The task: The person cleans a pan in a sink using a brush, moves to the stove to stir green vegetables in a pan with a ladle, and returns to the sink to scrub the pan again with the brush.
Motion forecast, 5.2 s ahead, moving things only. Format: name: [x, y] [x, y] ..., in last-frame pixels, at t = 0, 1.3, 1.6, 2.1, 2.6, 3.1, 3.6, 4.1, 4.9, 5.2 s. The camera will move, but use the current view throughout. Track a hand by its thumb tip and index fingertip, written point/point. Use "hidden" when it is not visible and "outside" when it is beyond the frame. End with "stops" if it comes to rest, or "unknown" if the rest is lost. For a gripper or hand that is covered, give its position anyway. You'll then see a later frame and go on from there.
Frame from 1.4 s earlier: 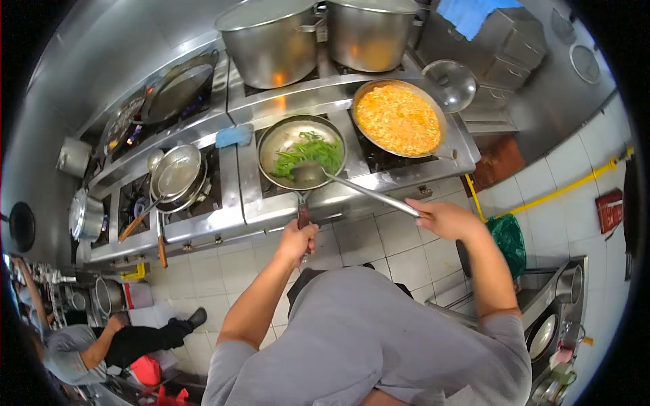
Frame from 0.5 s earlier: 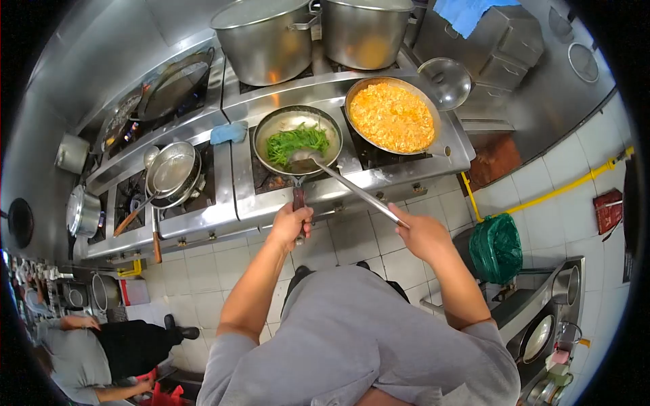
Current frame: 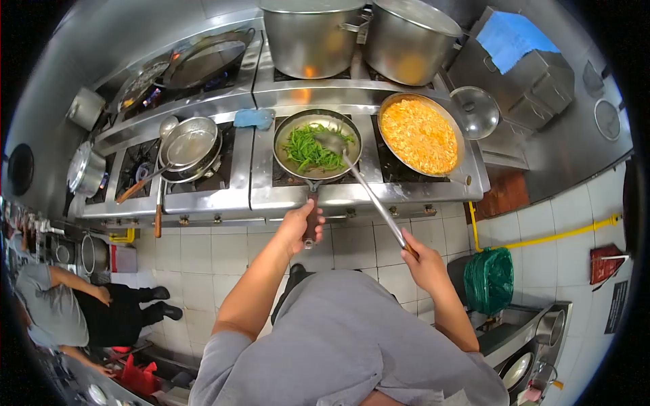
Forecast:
long metal ladle with wooden handle: [370, 193] [363, 207] [356, 187] [345, 190] [346, 177] [352, 165] [359, 183] [360, 186] [353, 176] [353, 176]
left hand: [315, 201]/[319, 210] [333, 221]/[328, 223] [330, 209]/[325, 214] [325, 210]/[322, 212] [323, 208]/[319, 209] [322, 208]/[317, 209] [324, 227]/[321, 233] [335, 222]/[331, 223] [289, 352]/[289, 356] [363, 378]/[365, 377]
right hand: [399, 249]/[401, 226] [402, 258]/[403, 232] [382, 236]/[387, 213] [376, 231]/[375, 207] [371, 229]/[371, 206] [376, 217]/[377, 192] [394, 232]/[392, 205] [400, 238]/[398, 210] [373, 209]/[372, 178] [355, 272]/[340, 254]

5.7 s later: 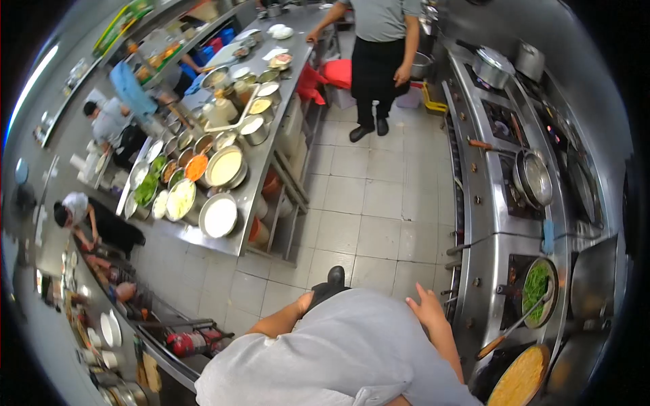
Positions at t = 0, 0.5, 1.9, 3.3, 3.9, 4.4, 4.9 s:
left hand: [319, 289]/[324, 295] [326, 245]/[327, 242] [316, 206]/[315, 207] [384, 205]/[402, 209] [343, 263]/[339, 250] [310, 260]/[307, 259] [314, 272]/[311, 271]
right hand: [409, 298]/[419, 282] [381, 279]/[386, 282] [462, 273]/[458, 285] [372, 227]/[371, 229] [427, 330]/[426, 332] [469, 352]/[462, 358] [464, 356]/[460, 357]

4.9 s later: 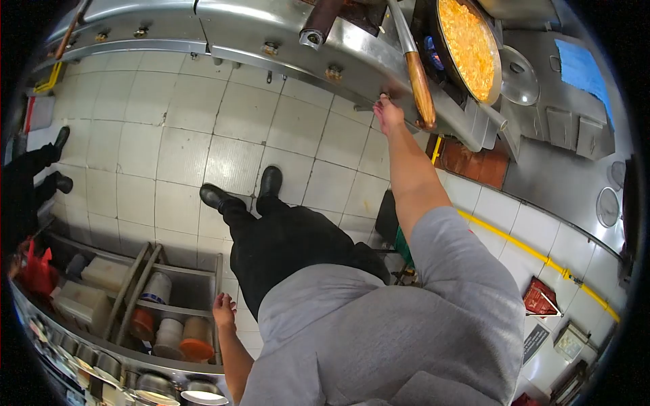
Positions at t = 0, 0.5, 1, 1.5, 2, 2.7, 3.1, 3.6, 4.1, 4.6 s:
frying pan with green vegetables: [327, 5] [327, 5] [327, 5] [327, 5] [327, 5] [327, 5] outside outside outside outside
long metal ladle with wooden handle: [405, 39] [405, 39] [405, 39] [405, 39] [405, 39] outside [431, 31] [422, 30] [413, 33] [426, 44]
left hand: [226, 293]/[225, 290] [222, 286]/[222, 284] [223, 285]/[222, 283] [226, 281]/[225, 279] [235, 268]/[223, 262] outside/[323, 14] outside outside outside [330, 21]/[327, 21]
right hand: [381, 92]/[378, 97] [382, 92]/[378, 97] [382, 92]/[379, 97] [382, 92]/[377, 99] [296, 233]/[301, 228] [419, 64]/[442, 45] [500, 127]/[504, 95] [449, 79]/[437, 63] [475, 160]/[476, 94] [481, 157]/[493, 107]

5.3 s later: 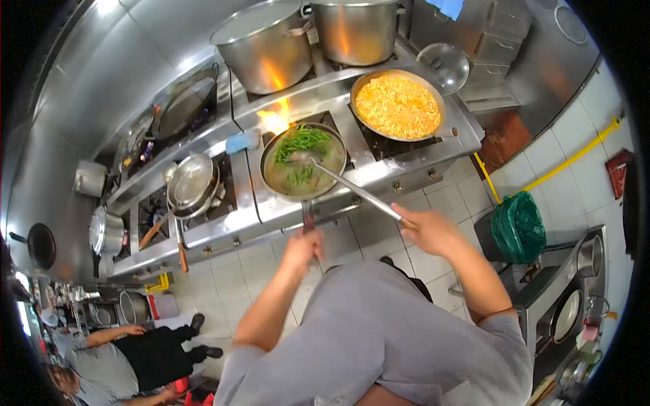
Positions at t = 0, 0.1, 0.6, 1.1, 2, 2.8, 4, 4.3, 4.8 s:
frying pan with green vegetables: [303, 161] [300, 151] [295, 149] [300, 143] [300, 143] [301, 156] [297, 145] [298, 144] [297, 158]
long metal ladle with wooden handle: [357, 190] [362, 194] [357, 194] [367, 170] [371, 166] [353, 160] [333, 161] [341, 187] [370, 194]
left hand: [321, 232]/[318, 233] [316, 214]/[315, 214] [318, 202]/[314, 209] [288, 200]/[286, 195] [349, 222]/[352, 219] [323, 217]/[318, 226] [316, 198]/[311, 204] [309, 199]/[305, 206] [313, 222]/[307, 228]
right hand: [404, 228]/[393, 203] [412, 230]/[397, 204] [401, 240]/[395, 212] [393, 236]/[397, 210] [398, 233]/[403, 207] [414, 188]/[396, 167] [361, 212]/[361, 184] [392, 219]/[379, 189] [436, 215]/[412, 195]

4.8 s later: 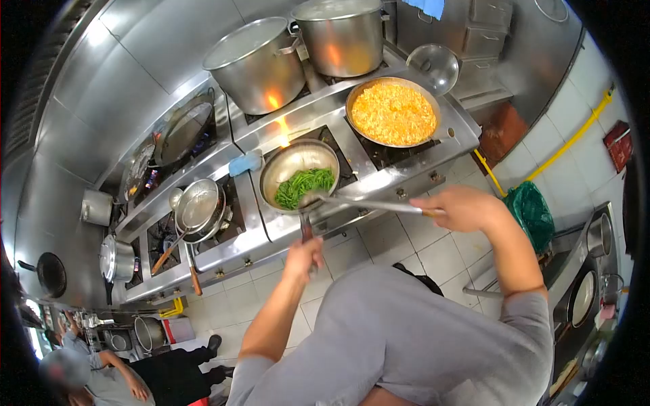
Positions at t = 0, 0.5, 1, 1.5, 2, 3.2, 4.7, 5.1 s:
frying pan with green vegetables: [300, 176] [295, 164] [296, 166] [295, 166] [297, 160] stops
long metal ladle with wooden handle: [374, 204] [356, 195] [346, 188] [333, 179] [326, 178] [337, 190] stops
left hand: [320, 237]/[315, 243] [319, 222]/[316, 225] [320, 219]/[318, 223] [313, 220]/[311, 226] [305, 218]/[300, 222] [343, 374]/[336, 381] [293, 369]/[296, 365] [295, 363]/[296, 355]
right hand: [439, 219]/[414, 201] [406, 225]/[389, 202] [388, 231]/[379, 203] [356, 223]/[358, 196] [367, 206]/[348, 191] [443, 361]/[446, 362] [395, 400]/[399, 397] [404, 390]/[405, 388]

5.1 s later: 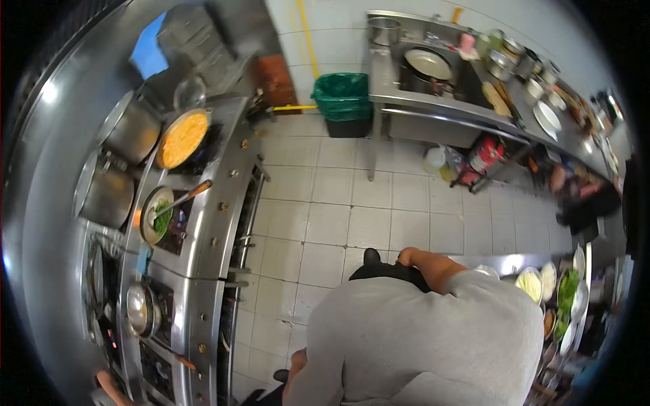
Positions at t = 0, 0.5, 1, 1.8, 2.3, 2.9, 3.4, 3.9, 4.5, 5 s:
bamboo wok brush with dark handle: [507, 103] [507, 103] [507, 103] [507, 103] [507, 103] [507, 103] [507, 103] [507, 103] [507, 103] [498, 74]
small brass stove knob: [214, 241] [214, 241] [214, 241] [213, 261] [215, 250] [213, 235] [213, 235] hidden hidden hidden
left hand: [312, 347]/[308, 342] [324, 311]/[329, 312] [259, 256]/[262, 260] [213, 250]/[213, 253] [229, 244]/[230, 249] [280, 256]/[281, 264] [377, 213]/[386, 220] [376, 210]/[369, 214] [373, 142]/[365, 145] [443, 86]/[432, 76]
right hand: [396, 262]/[399, 261] [392, 222]/[395, 218] [403, 222]/[408, 223] [379, 218]/[384, 219] [364, 193]/[371, 192] [354, 92]/[350, 85] [358, 95]/[355, 91] [384, 101]/[376, 87] [490, 92]/[496, 81] [509, 81]/[509, 77]

